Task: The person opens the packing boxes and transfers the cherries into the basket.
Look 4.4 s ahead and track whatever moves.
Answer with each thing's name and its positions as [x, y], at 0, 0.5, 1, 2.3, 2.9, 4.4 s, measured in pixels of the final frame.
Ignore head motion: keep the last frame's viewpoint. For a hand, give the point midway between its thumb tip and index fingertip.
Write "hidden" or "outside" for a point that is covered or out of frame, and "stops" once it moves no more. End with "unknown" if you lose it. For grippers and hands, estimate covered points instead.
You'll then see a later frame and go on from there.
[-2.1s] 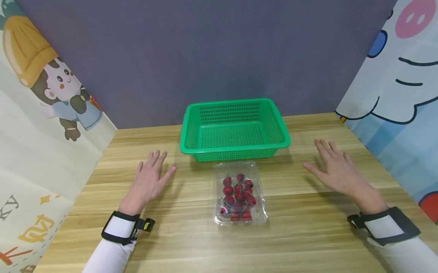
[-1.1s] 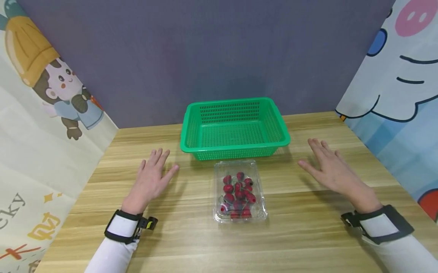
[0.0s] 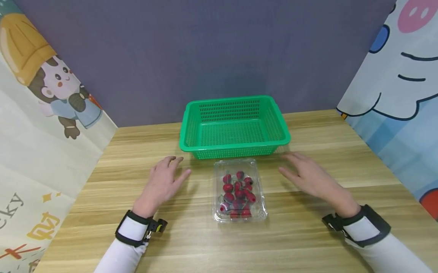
left hand: [187, 165] [201, 169] [218, 172] [230, 180] [233, 191] [235, 193]
right hand: [283, 163] [269, 169] [265, 173] [262, 176] [262, 175] [263, 183]

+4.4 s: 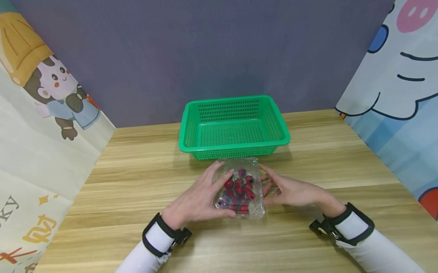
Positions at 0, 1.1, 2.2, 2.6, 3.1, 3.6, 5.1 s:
left hand: [236, 194] [243, 200] [247, 199] [247, 202] [248, 201] [250, 202] [249, 193]

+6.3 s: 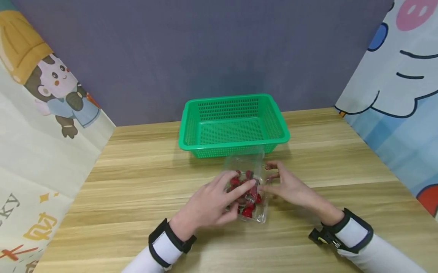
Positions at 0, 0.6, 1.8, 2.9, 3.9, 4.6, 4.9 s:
left hand: [247, 195] [237, 186] [226, 177] [222, 206] [217, 194] [216, 192] [213, 192]
right hand: [266, 176] [270, 167] [261, 155] [267, 148] [274, 145] [276, 146] [278, 149]

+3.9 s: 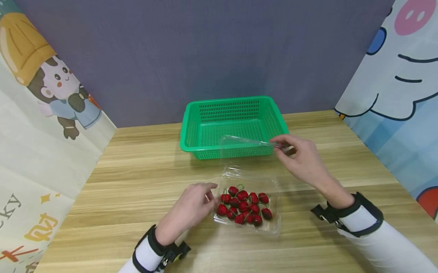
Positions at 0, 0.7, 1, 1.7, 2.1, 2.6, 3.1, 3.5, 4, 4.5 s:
left hand: [219, 195] [217, 193] [215, 193] [211, 189] [211, 186] [210, 182] [212, 177] [211, 172] [213, 168] [213, 166]
right hand: [276, 147] [278, 148] [280, 150] [290, 161] [296, 171] [301, 183] [297, 186] [295, 187] [292, 189] [290, 183]

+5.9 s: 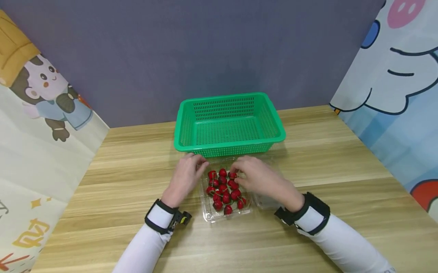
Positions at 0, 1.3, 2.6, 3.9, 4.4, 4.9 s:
pair of red cherries: [233, 180] [235, 183] [232, 173] [244, 142] [255, 130] [261, 128]
left hand: [209, 164] [211, 165] [214, 164] [231, 178] [236, 190] [237, 194]
right hand: [234, 180] [237, 182] [241, 169] [260, 140] [272, 129] [278, 127]

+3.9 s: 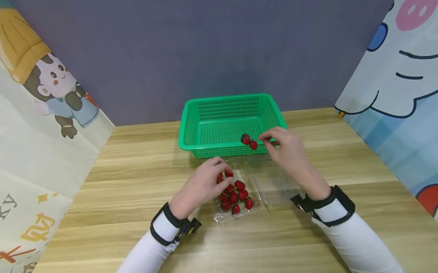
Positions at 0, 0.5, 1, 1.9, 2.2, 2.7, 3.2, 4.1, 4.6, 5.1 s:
pair of red cherries: [249, 142] [259, 130] [266, 129] hidden hidden hidden hidden hidden hidden hidden
pair of red cherries: [235, 187] [235, 187] [235, 187] [240, 187] [240, 187] [239, 187] [238, 188] [234, 168] [230, 151] [219, 138]
left hand: [234, 178] [239, 190] [240, 194] [239, 198] [239, 197] [239, 193] [238, 186] [229, 165] [220, 151] [209, 141]
right hand: [264, 141] [277, 130] [282, 128] [281, 133] [281, 134] [278, 133] [269, 143] [258, 194] [251, 205] [251, 208]

